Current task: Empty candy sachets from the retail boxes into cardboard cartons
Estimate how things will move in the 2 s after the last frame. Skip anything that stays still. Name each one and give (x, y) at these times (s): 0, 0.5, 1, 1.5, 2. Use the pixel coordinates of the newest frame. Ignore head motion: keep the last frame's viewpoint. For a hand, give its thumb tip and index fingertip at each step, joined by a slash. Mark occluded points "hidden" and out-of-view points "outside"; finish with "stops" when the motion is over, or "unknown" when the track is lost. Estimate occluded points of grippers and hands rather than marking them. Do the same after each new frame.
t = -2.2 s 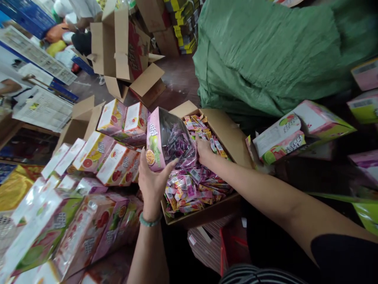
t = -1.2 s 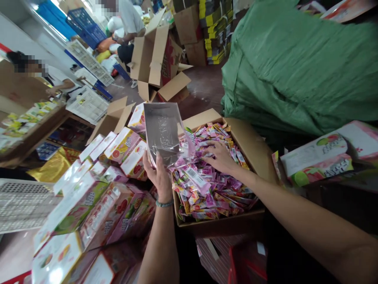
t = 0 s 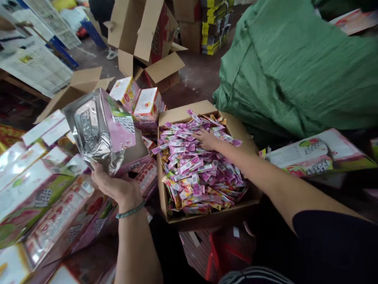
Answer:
right hand: (196, 145)/(190, 137) (192, 188)/(190, 170) (206, 144)/(212, 134) (206, 161)/(207, 152) (213, 190)/(214, 178)

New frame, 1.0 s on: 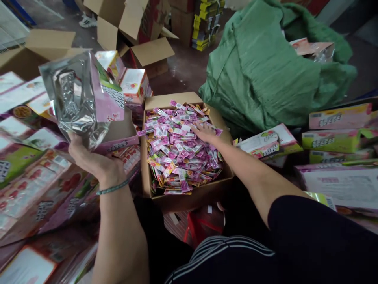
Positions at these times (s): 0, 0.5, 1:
right hand: (190, 129)/(196, 122) (189, 143)/(190, 136) (193, 171)/(194, 162)

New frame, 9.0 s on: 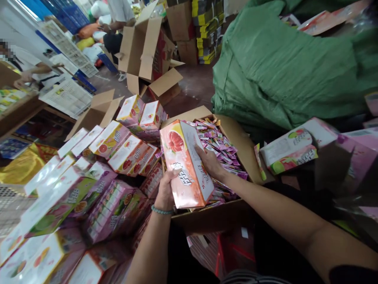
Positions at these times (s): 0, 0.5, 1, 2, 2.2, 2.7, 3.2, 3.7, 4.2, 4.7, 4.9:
peach-pink strawberry candy box: (186, 164) (176, 183) (191, 177) (200, 149) (203, 151) (197, 148) (247, 112) hidden hidden outside outside
bunch of purple candy sachets: (220, 150) (220, 150) (220, 150) (220, 150) (220, 150) (220, 150) (179, 154) (188, 156) (180, 165) hidden hidden
bunch of pink-red candy sachets: hidden hidden hidden (217, 151) (212, 154) (202, 179) (206, 168) (203, 162) (200, 164) stops
right hand: (194, 145)/(194, 157) (186, 152)/(185, 167) (203, 150)/(217, 148) (222, 150)/(228, 120) (227, 148)/(222, 120) (235, 148)/(229, 114) (343, 121)/(285, 113) unknown

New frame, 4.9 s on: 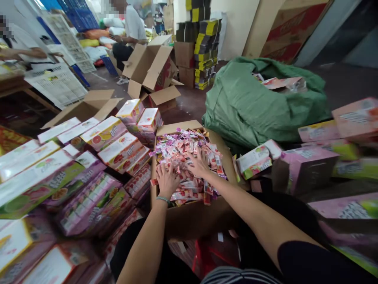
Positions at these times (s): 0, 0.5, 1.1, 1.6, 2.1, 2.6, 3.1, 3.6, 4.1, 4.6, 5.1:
left hand: (179, 176)/(172, 163) (188, 176)/(182, 158) (195, 167)/(186, 153) (191, 170)/(190, 163) (173, 170)/(160, 163) (191, 191)/(182, 175) (189, 191)/(181, 175) (183, 192)/(171, 174) (175, 189)/(171, 174) (198, 198)/(188, 174) (179, 209)/(176, 178)
right hand: (188, 165)/(187, 154) (188, 144)/(186, 145) (196, 151)/(202, 143) (199, 146)/(198, 139) (205, 204)/(194, 185) (192, 196)/(188, 186) (170, 164)/(162, 155) (179, 149)/(178, 142) (183, 138)/(181, 133) (190, 142)/(193, 137) (185, 134)/(187, 133)

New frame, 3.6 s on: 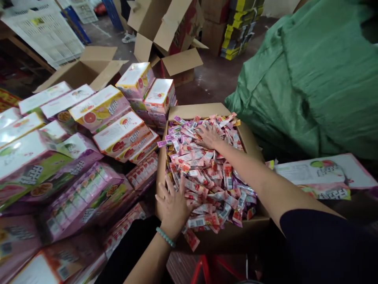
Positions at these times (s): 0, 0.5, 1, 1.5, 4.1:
brown cardboard carton of sachets: (210, 177) (210, 177) (210, 177) (210, 177) (230, 223)
bunch of pink-red candy sachets: (206, 172) (206, 171) (207, 166) (208, 170) (222, 192)
left hand: (198, 202)/(183, 175) (187, 196)/(182, 173) (219, 218)/(207, 180) (190, 220)/(189, 182) unknown
right hand: (194, 140)/(193, 130) (203, 128)/(201, 120) (210, 133)/(213, 126) (208, 123)/(209, 121) (257, 255)/(240, 234)

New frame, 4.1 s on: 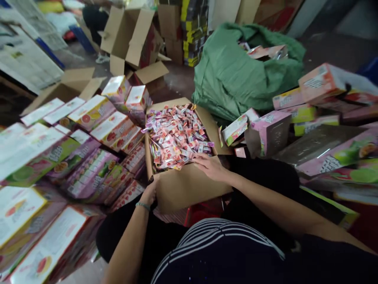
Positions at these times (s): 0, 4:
brown cardboard carton of sachets: (183, 154) (184, 140)
right hand: (197, 163)/(191, 160) (199, 98)/(193, 108)

